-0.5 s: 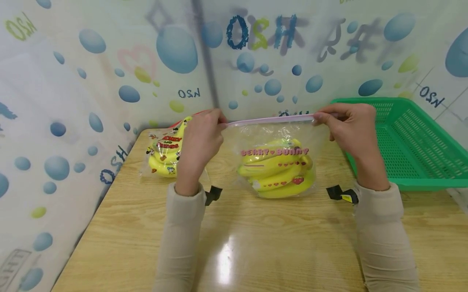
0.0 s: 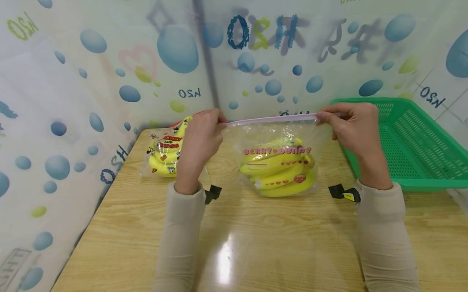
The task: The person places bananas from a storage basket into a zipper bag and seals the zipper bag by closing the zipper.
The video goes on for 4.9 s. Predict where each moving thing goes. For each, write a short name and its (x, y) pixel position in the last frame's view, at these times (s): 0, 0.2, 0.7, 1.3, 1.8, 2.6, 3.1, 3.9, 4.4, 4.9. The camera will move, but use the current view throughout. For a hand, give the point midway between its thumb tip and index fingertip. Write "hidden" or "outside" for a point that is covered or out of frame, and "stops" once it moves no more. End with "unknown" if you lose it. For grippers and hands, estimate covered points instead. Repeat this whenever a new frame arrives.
clear Berry Bunny zipper bag of bananas: (278, 160) (279, 160) (282, 159) (284, 158) (271, 147) (266, 145) stops
left hand: (221, 125) (227, 126) (246, 149) (255, 158) (245, 147) (238, 139) (233, 138) (232, 133) (231, 126) unknown
right hand: (314, 114) (317, 114) (319, 114) (318, 111) (296, 151) (284, 141) (283, 139) (289, 132) (289, 131) unknown

